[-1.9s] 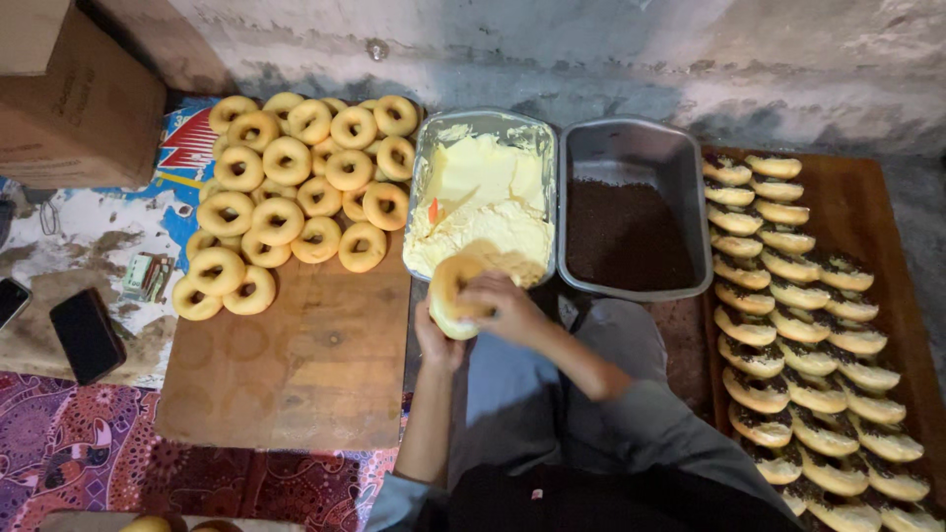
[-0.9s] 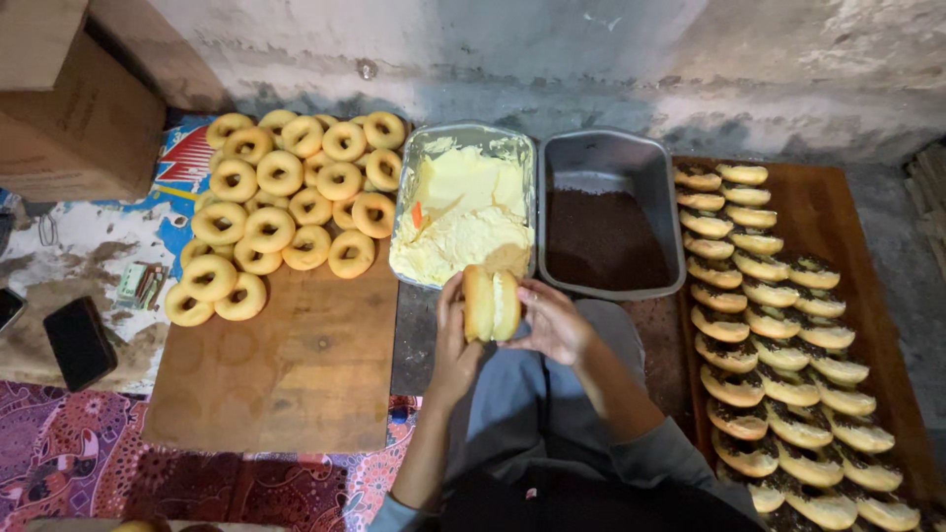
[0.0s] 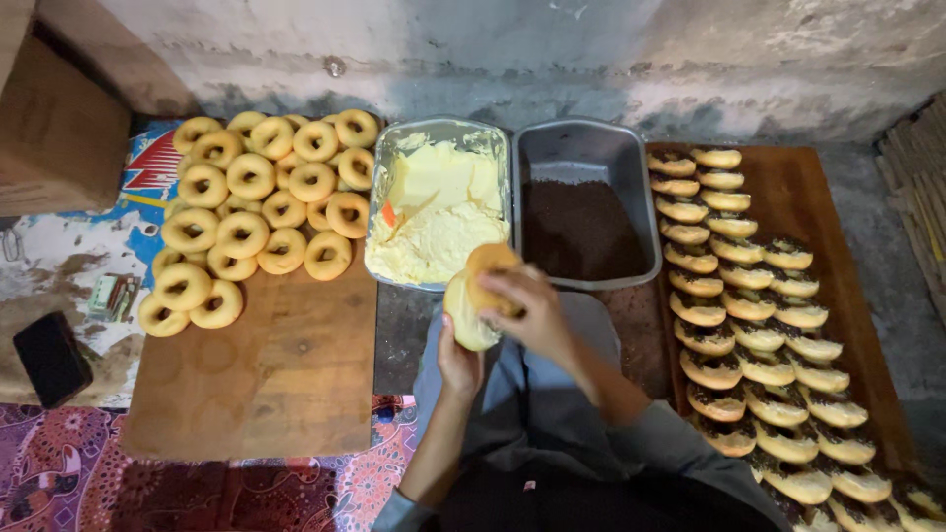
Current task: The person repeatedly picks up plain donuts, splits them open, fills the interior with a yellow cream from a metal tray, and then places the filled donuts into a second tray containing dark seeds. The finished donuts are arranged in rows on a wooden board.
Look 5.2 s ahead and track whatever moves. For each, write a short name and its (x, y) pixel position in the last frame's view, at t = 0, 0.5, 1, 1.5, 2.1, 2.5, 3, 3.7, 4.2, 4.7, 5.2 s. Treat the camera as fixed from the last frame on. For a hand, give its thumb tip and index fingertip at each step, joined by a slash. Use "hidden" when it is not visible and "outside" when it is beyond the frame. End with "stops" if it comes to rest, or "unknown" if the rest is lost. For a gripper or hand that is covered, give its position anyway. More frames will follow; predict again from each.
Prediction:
ring donut: (495, 278) (536, 249) (581, 250) (774, 227) (775, 216) (775, 230) stops
ring donut: (470, 312) (457, 311) (470, 318) (458, 315) (499, 312) (561, 322) (562, 250) (790, 218) (767, 198) stops
left hand: (440, 318)/(464, 294) (422, 311)/(447, 289) (434, 316)/(457, 295) (430, 311)/(449, 290) (465, 307)/(493, 291) (533, 289)/(546, 292) (432, 297)/(453, 295) unknown
right hand: (484, 310)/(489, 270) (539, 272)/(535, 244) (591, 250)/(585, 242) (794, 237)/(797, 221) (773, 226)/(776, 222) (586, 290)/(559, 291) (562, 274)/(550, 255) (824, 222)/(825, 210) (799, 189)/(800, 184) (764, 210)/(765, 212) (689, 307)/(681, 306)

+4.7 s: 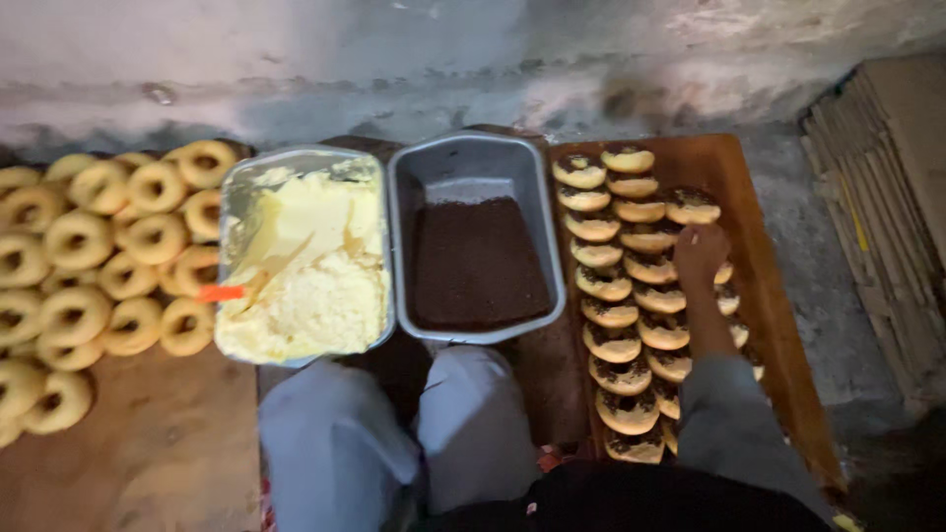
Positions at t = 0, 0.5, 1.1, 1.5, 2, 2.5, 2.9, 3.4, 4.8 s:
ring donut: (9, 387) (9, 387) (9, 387) (31, 435) (186, 439) (338, 432) (310, 397) (311, 378) (349, 343)
ring donut: outside outside outside outside (156, 446) (375, 395) (334, 325) (327, 307) (384, 327)
ring donut: (56, 402) (56, 402) (56, 402) (84, 449) (237, 453) (226, 453) stops
right hand: (685, 222)/(687, 222) (599, 352)/(592, 349) (590, 386)/(590, 387) (573, 390)/(574, 393) (493, 385)/(497, 383) (369, 382)/(369, 360) (329, 363)/(318, 342) (313, 348)/(297, 328) (408, 351)/(382, 322)

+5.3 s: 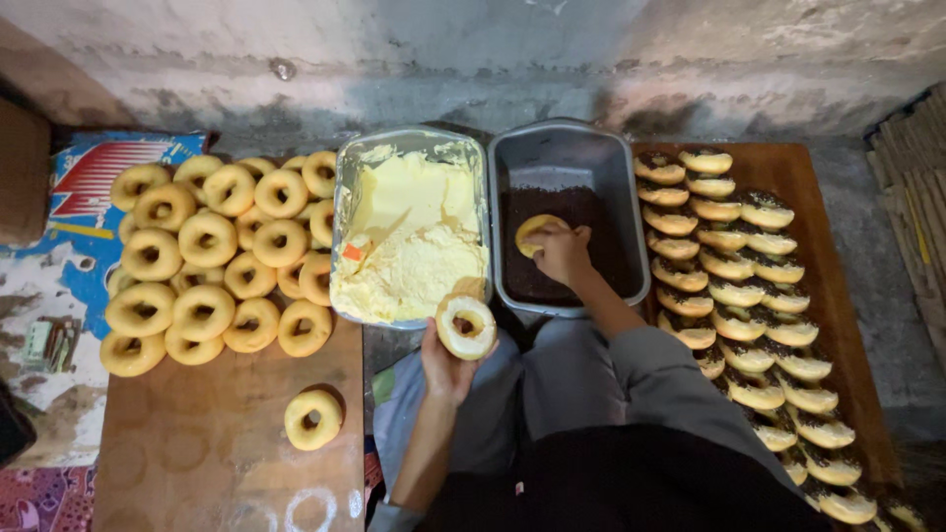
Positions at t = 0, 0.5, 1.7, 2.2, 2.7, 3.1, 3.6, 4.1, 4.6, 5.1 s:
ring donut: (466, 327) (492, 306) (560, 324) (541, 240) (708, 218) (783, 153) (759, 158) stops
ring donut: (541, 236) (691, 223) (763, 183) stops
ring donut: (313, 420) (313, 420) (313, 420) (313, 420) (313, 420) (313, 420) (313, 420) (313, 420) (320, 373) (321, 340)
ring donut: (305, 328) (305, 328) (305, 328) (305, 328) (305, 328) (305, 328) (305, 328) (305, 328) (305, 328) (325, 345)
left hand: (426, 319)/(461, 304) (450, 298)/(483, 286) (531, 298)/(537, 299) (471, 350)/(458, 338) (479, 339)/(447, 329) (477, 338)/(445, 329) (484, 337)/(452, 334) (458, 345)/(447, 336) (313, 362)/(282, 376) (317, 332)/(311, 335)
right hand: (546, 242)/(536, 225) (724, 231)/(717, 217) (569, 278)/(547, 284) (541, 259)/(532, 245) (742, 225)/(732, 212) (812, 153)/(818, 146) (780, 145)/(782, 151) (596, 256)/(600, 244) (571, 307)/(577, 293) (494, 354)/(493, 332)

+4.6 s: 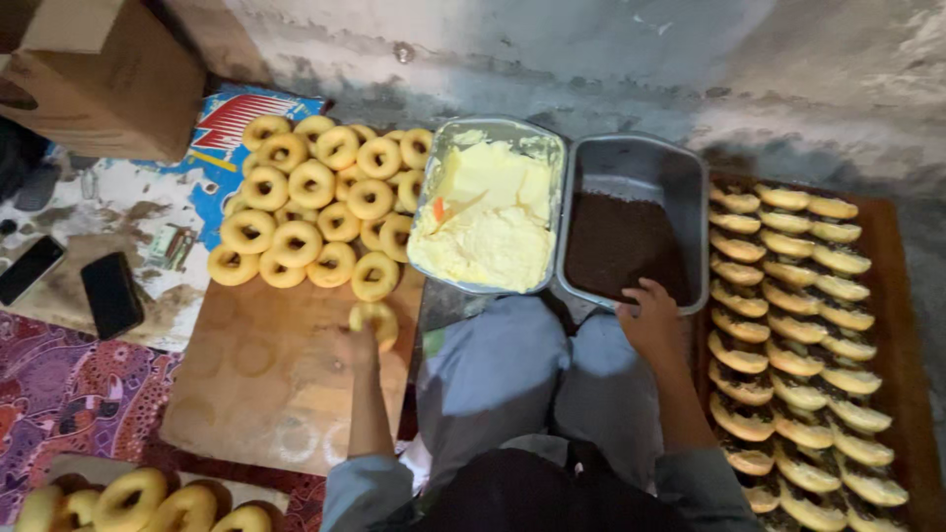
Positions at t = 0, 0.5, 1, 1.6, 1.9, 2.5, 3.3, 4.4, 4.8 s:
ring donut: (374, 325) (383, 294) (450, 334) (461, 278) (451, 287) (463, 306) (601, 249) (942, 530) outside
ring donut: (374, 276) (383, 300) (438, 349) (439, 312) (439, 311) (450, 317) (528, 304) (540, 317) (552, 322)
left hand: (369, 314)/(340, 321) (380, 287)/(373, 290) (417, 331)/(436, 321) (410, 301)/(436, 292) (410, 305)/(435, 289) (422, 303)/(452, 288) (495, 293)/(526, 285) (499, 298)/(526, 290) (508, 300)/(536, 293)
right hand: (619, 308)/(628, 297) (538, 336)/(540, 318) (457, 360)/(457, 326) (462, 306)/(454, 282) (461, 306)/(453, 283) (470, 336)/(460, 313) (600, 269)/(604, 242) outside outside

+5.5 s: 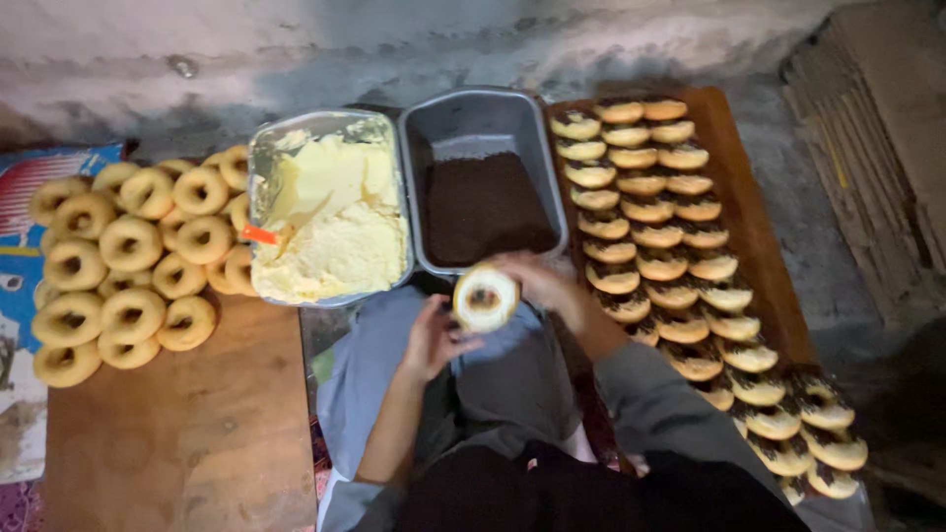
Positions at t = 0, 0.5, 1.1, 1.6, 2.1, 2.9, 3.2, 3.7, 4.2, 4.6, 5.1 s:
ring donut: (485, 299) (466, 223) (742, 319) (800, 361) (801, 364) (800, 378) stops
ring donut: (242, 270) (242, 270) (242, 270) (242, 270) (242, 270) (242, 270) (242, 270) (118, 316) (307, 362) (307, 360) (301, 344)
ring donut: (132, 315) (132, 315) (132, 315) (132, 315) (132, 315) (132, 315) (132, 315) (127, 325) (300, 348) (321, 366) (328, 349)
left hand: (434, 303)/(450, 307) (375, 310)/(396, 300) (369, 304)/(392, 296) (383, 307)/(403, 301) (381, 307)/(401, 300) (324, 328)/(342, 322) (223, 321)/(227, 318) (137, 316)/(94, 347) (304, 365)/(273, 362) (278, 361)/(301, 342) (285, 349)/(318, 330)
right hand: (499, 266)/(482, 266) (473, 230)/(464, 220) (768, 338)/(773, 316) (827, 353)/(833, 346) (796, 401)/(844, 361) (598, 314)/(601, 305) (525, 312)/(526, 294) (532, 317)/(533, 298) (391, 345)/(386, 317) (344, 378)/(325, 346) (340, 349)/(317, 333)

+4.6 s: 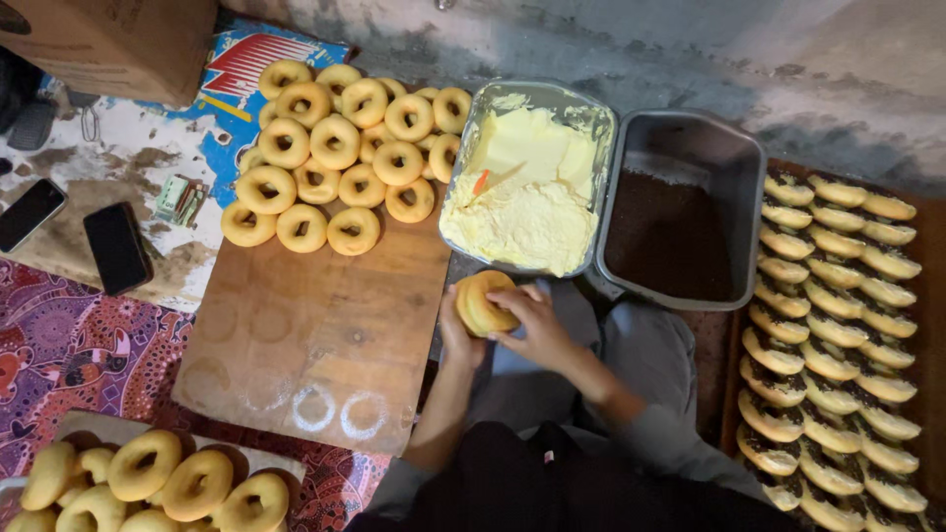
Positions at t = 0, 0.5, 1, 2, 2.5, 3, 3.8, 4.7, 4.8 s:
ring donut: (486, 301) (491, 285) (521, 261) (572, 287) (658, 248) (830, 365) outside outside outside
ring donut: (476, 310) (479, 298) (490, 296) (547, 296) (578, 319) (568, 306) (584, 310) (658, 252) (665, 250)
left hand: (450, 290)/(469, 282) (449, 282)/(481, 278) (463, 286)/(486, 271) (517, 272)/(550, 266) (543, 300)/(571, 303) (526, 288)/(551, 287) (537, 289)/(566, 285) (561, 285)/(581, 287) (560, 285)/(581, 286)
right hand: (502, 330)/(500, 296) (509, 304)/(500, 281) (513, 292)/(506, 270) (576, 315)/(571, 285) (647, 256)/(645, 241) (852, 391)/(848, 370) outside (648, 269)/(646, 249) (656, 272)/(648, 254)

